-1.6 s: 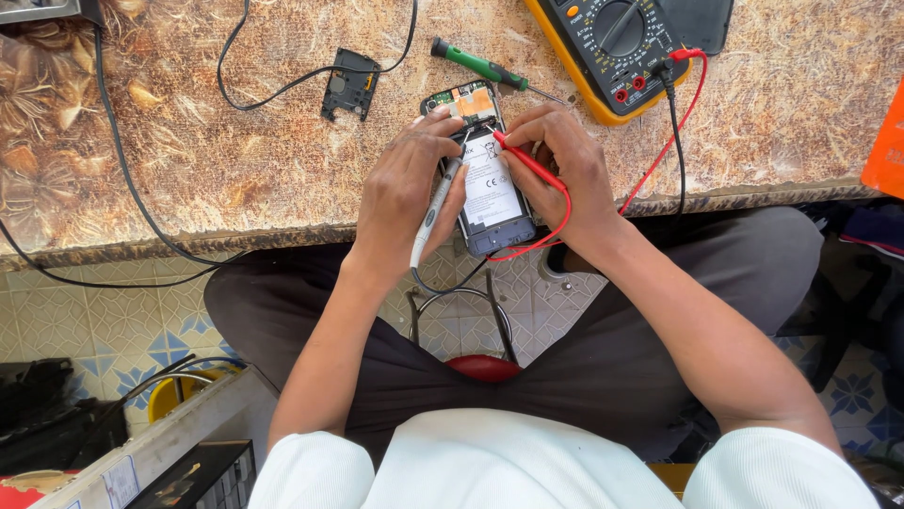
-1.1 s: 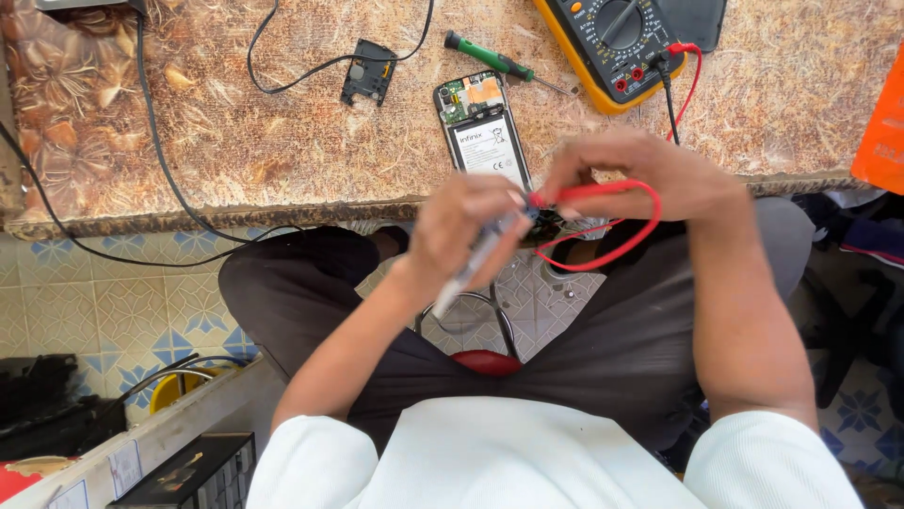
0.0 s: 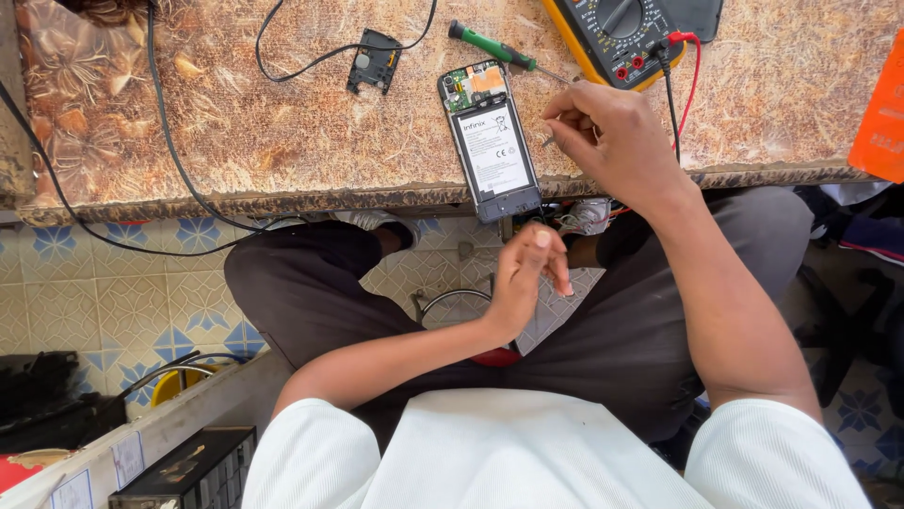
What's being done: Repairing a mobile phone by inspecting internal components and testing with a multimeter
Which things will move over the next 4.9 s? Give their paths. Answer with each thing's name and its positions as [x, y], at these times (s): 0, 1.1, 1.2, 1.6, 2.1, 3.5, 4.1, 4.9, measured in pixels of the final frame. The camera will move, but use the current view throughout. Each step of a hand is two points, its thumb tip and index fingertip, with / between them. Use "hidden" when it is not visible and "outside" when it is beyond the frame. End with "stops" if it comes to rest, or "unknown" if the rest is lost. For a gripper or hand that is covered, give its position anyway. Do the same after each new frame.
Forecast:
red multimeter probe: hidden hidden hidden hidden hidden [582, 249] [590, 341] [713, 188]
left hand: [547, 237]/[564, 253] [515, 197]/[546, 228] [515, 197]/[546, 228] [512, 196]/[546, 225] [540, 206]/[561, 232] [582, 264]/[578, 283] [598, 358]/[592, 349] [574, 226]/[556, 148]
right hand: [552, 124]/[553, 124] [534, 134]/[532, 129] [533, 134]/[530, 129] [532, 135]/[529, 129] [536, 125]/[537, 121] [595, 228]/[595, 247] [594, 287]/[536, 254] [675, 191]/[599, 208]

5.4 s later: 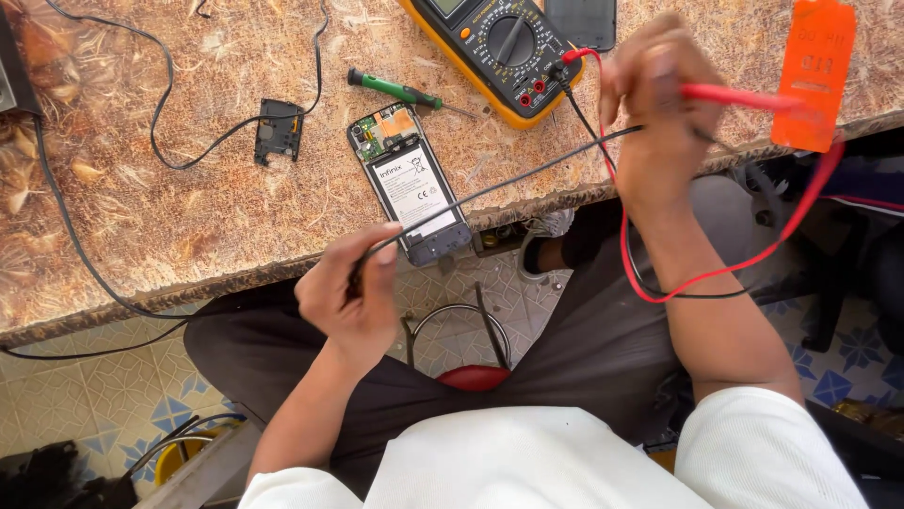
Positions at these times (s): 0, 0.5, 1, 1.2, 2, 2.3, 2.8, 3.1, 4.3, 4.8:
red multimeter probe: [734, 96] [499, 324] [550, 298] [527, 292] [522, 190] [456, 164] [451, 166] stops
grey multimeter probe with black lead: hidden [369, 315] [485, 216] [460, 236] [361, 201] [354, 207] [351, 209] [353, 210] [360, 214] [357, 216]
left hand: [382, 251]/[389, 236] [392, 504]/[438, 404] [452, 287]/[445, 266] [450, 243]/[456, 214] [364, 209]/[367, 191] [360, 216]/[357, 198] [360, 215]/[355, 200] [362, 217]/[358, 200] [371, 221]/[366, 200] [368, 222]/[364, 201]
right hand: [654, 65]/[614, 96] [432, 310]/[409, 266] [494, 252]/[468, 229] [461, 256]/[444, 236] [474, 162]/[472, 156] [425, 158]/[423, 148] [416, 157]/[420, 152] stops

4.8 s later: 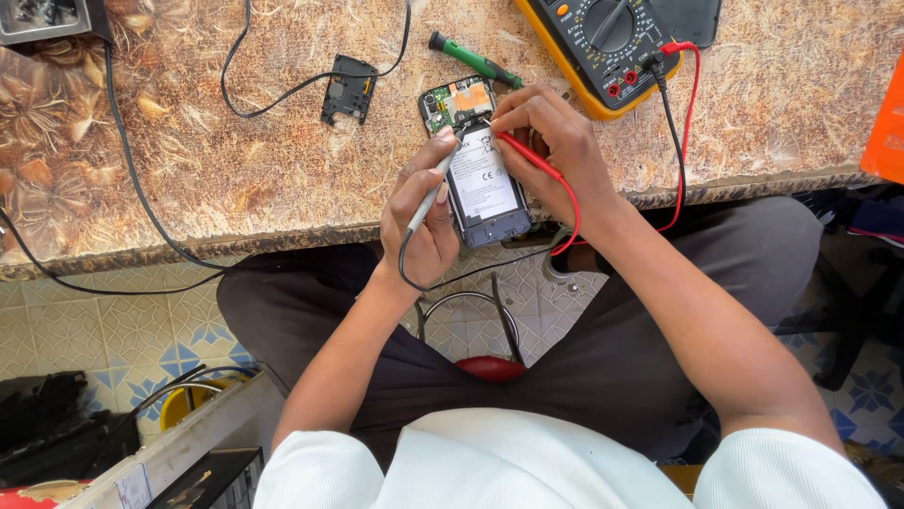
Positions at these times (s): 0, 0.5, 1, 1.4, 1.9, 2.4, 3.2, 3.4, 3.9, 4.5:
red multimeter probe: [528, 154] [530, 152] [528, 152] [529, 151] [532, 153] [534, 153] [534, 153] [534, 152] [535, 155] [561, 266]
grey multimeter probe with black lead: [431, 192] [431, 188] [432, 180] [434, 173] [434, 181] [435, 182] [434, 186] [433, 186] [432, 184] [509, 263]
left hand: [440, 200]/[440, 178] [443, 189]/[441, 167] [442, 179]/[441, 158] [444, 179]/[445, 156] [441, 183]/[444, 162] [446, 194]/[447, 164] [445, 193]/[445, 165] [445, 193]/[446, 166] [440, 182]/[441, 166] [516, 243]/[520, 229]
right hand: [492, 135]/[498, 135] [500, 132]/[491, 123] [498, 131]/[491, 120] [498, 131]/[493, 120] [500, 132]/[497, 122] [499, 133]/[501, 123] [500, 132]/[502, 123] [499, 133]/[504, 124] [502, 134]/[496, 124] [524, 210]/[488, 187]

